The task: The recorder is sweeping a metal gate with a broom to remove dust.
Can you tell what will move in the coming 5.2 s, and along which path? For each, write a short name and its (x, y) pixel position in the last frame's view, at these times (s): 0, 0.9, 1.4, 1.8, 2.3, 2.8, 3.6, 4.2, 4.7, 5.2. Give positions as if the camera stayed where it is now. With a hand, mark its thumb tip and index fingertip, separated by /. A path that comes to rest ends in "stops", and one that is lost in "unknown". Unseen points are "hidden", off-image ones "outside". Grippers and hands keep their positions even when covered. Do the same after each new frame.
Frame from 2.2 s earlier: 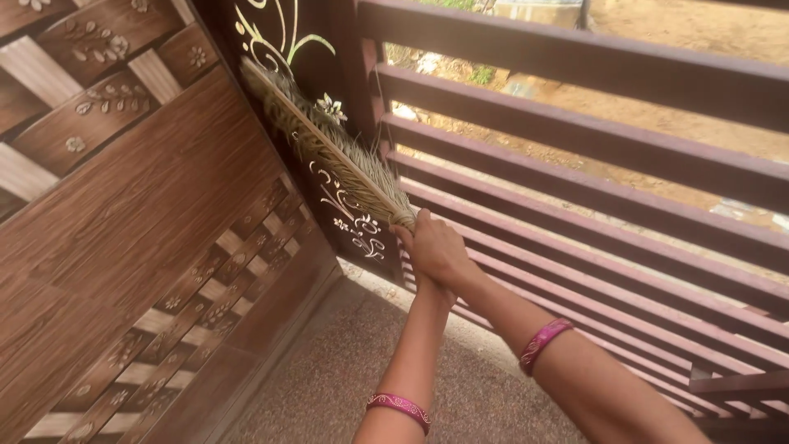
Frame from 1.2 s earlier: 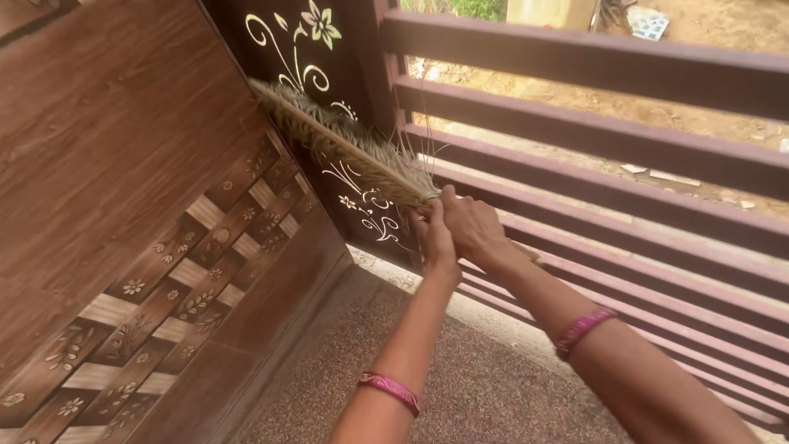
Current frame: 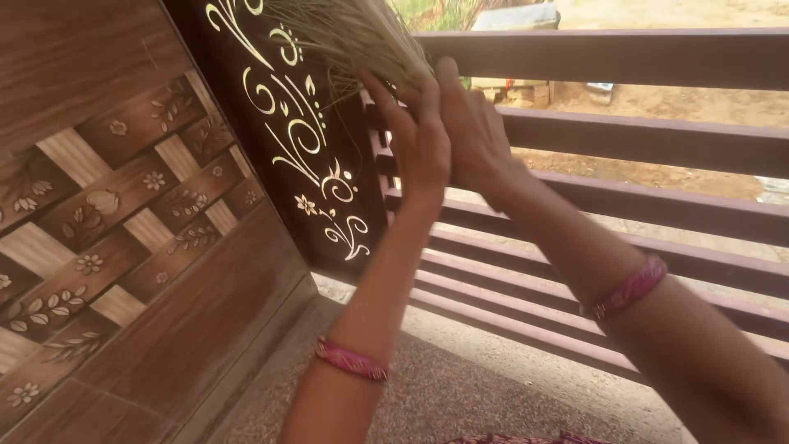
dried palm-leaf broom: (376, 39) (348, 72) (362, 107) (397, 112) (659, 38) (518, 36) (785, 95) (526, 17) outside outside
left hand: (428, 76)/(361, 68) (434, 127)/(391, 119) (429, 142)/(416, 137) (484, 149)/(457, 148) (753, 134)/(662, 92) (602, 109)/(538, 89) outside/(780, 260) (583, 97)/(563, 95) outside outside
right hand: (417, 100)/(441, 89) (442, 148)/(458, 115) (442, 158)/(456, 146) (475, 176)/(500, 163) (702, 145)/(744, 135) (585, 142)/(618, 120) (756, 266)/outside (569, 125)/(592, 111) outside outside

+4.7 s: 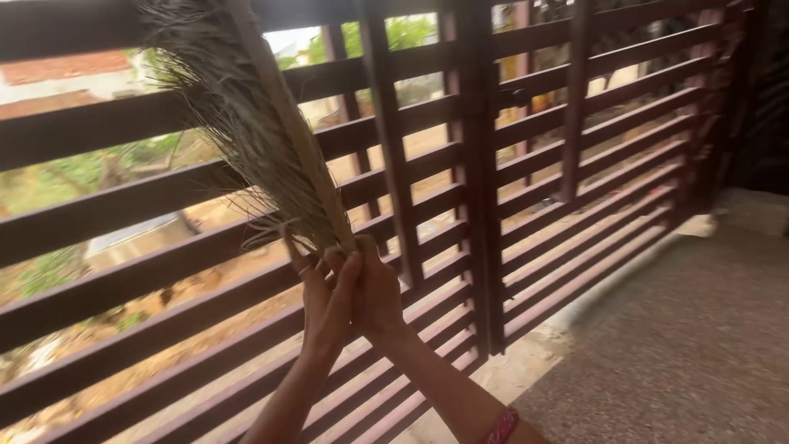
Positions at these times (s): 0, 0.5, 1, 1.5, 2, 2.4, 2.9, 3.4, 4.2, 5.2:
dried palm-leaf broom: (284, 154) (322, 83) outside (224, 13) outside outside outside outside hidden outside
left hand: (354, 259)/(339, 243) (316, 218)/(330, 212) (147, 280)/(126, 267) (293, 155)/(289, 156) (229, 92)/(268, 124) (85, 115)/(127, 143) outside outside/(253, 4) outside outside
right hand: (332, 260)/(341, 254) (311, 178)/(340, 157) outside/(33, 279) (247, 101)/(261, 125) (196, 41)/(240, 64) outside outside outside outside outside

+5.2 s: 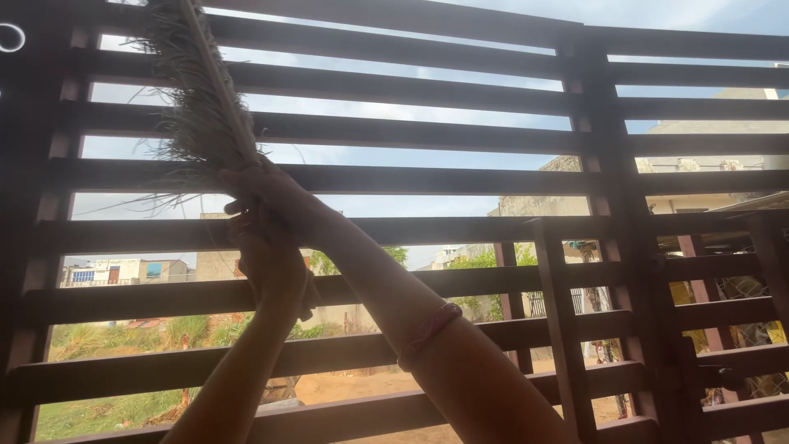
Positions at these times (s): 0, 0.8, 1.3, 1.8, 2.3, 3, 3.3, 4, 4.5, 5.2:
dried palm-leaf broom: (216, 117) (333, 37) (230, 7) outside (471, 41) (286, 125) (415, 142) (465, 199) (332, 248) (508, 224)
left hand: (266, 207)/(268, 218) (325, 118)/(342, 141) (248, 77)/(280, 111) (323, 57)/(333, 81) (473, 110)/(482, 132) (346, 190)/(338, 195) (455, 216)/(447, 227) (476, 297)/(477, 313) (437, 373)/(417, 364) (522, 333)/(531, 347)
right hand: (226, 171)/(230, 168) (314, 77)/(328, 87) (221, 66)/(229, 67) (276, 64)/(282, 68) (446, 84)/(455, 83) (292, 181)/(309, 128) (416, 190)/(440, 156) (445, 275)/(482, 235) (360, 338)/(373, 277) (493, 289)/(530, 256)

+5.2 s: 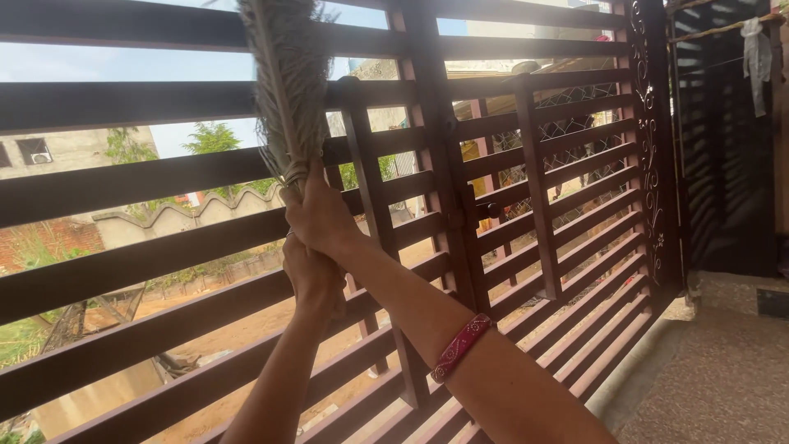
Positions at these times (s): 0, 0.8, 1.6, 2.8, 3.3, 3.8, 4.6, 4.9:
dried palm-leaf broom: (291, 111) (285, 84) (381, 159) (384, 202) (253, 251) (76, 301) outside outside
left hand: (317, 223)/(330, 233) (365, 163)/(368, 176) (408, 265)/(426, 257) (409, 329)/(401, 319) (280, 398)/(293, 401) outside outside outside
right hand: (285, 184)/(321, 146) (312, 146)/(318, 108) (397, 240)/(407, 204) (390, 293)/(418, 254) (253, 364)/(287, 311) outside/(149, 368) outside outside/(49, 415)

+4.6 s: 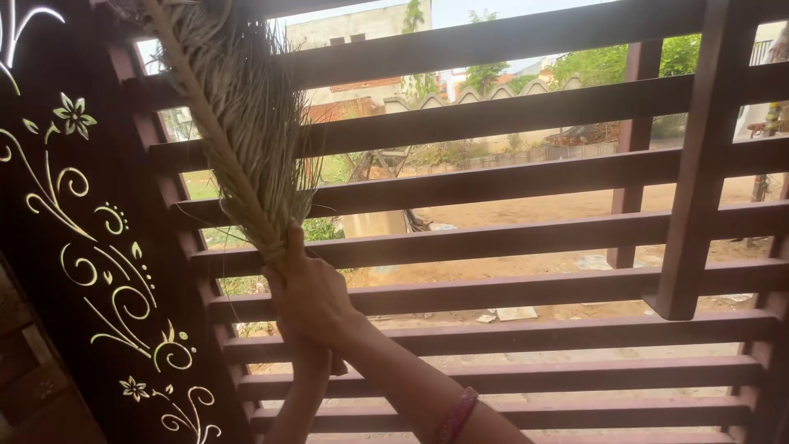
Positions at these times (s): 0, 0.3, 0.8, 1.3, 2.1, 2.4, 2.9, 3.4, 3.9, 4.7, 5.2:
dried palm-leaf broom: (253, 160) (347, 169) (534, 155) (394, 139) (532, 190) (462, 203) (346, 236) (536, 239) (481, 236) (350, 248) (493, 241)
left hand: (315, 300)/(299, 285) (395, 307)/(381, 290) (513, 275)/(524, 287) (398, 243)/(397, 243) (504, 284)/(504, 274) (453, 288)/(451, 282) (403, 340)/(403, 327) (545, 352)/(527, 327) (484, 343)/(477, 344) (408, 354)/(400, 354) (504, 362)/(494, 371)
right hand: (266, 273)/(297, 223) (349, 271)/(371, 232) (501, 236)/(539, 210) (370, 216)/(407, 177) (498, 241)/(534, 219) (434, 260)/(476, 228) (369, 319)/(380, 268) (513, 315)/(550, 280) (450, 298)/(483, 278) (364, 332)/(375, 309) (470, 315)/(487, 301)

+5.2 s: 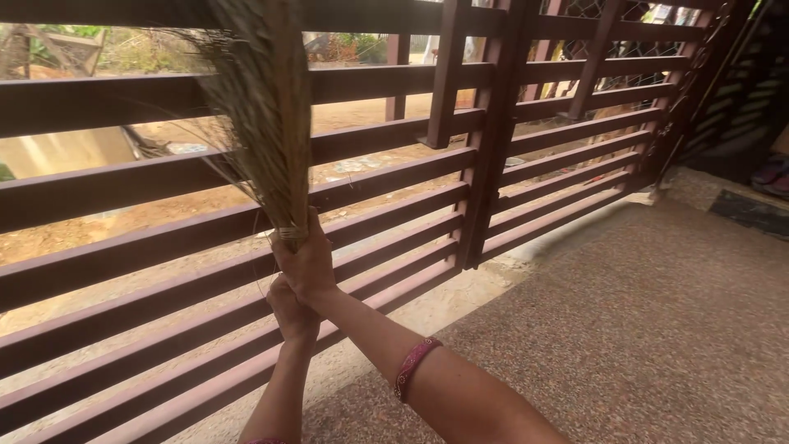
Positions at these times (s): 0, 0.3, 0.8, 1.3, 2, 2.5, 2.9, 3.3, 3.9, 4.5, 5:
dried palm-leaf broom: (274, 148) (256, 150) outside (116, 207) (326, 171) (181, 190) outside (12, 206) (236, 150) outside (2, 83)
left hand: (316, 269)/(308, 282) (296, 274)/(297, 292) (171, 353)/(143, 365) (229, 344)/(222, 351) (292, 292)/(292, 325) (215, 338)/(213, 355) (168, 358)/(155, 363) (169, 327)/(174, 315) (222, 265)/(232, 297) (139, 341)/(134, 342) (172, 234)/(161, 245)
right hand: (271, 234)/(285, 215) (254, 242)/(269, 222) (71, 376)/(75, 338) (144, 329)/(152, 294) (287, 261)/(294, 267) (173, 302)/(179, 285) (57, 366)/(58, 343) (110, 275)/(111, 252) (212, 227)/(222, 217) outside/(5, 296) (31, 194)/(60, 157)

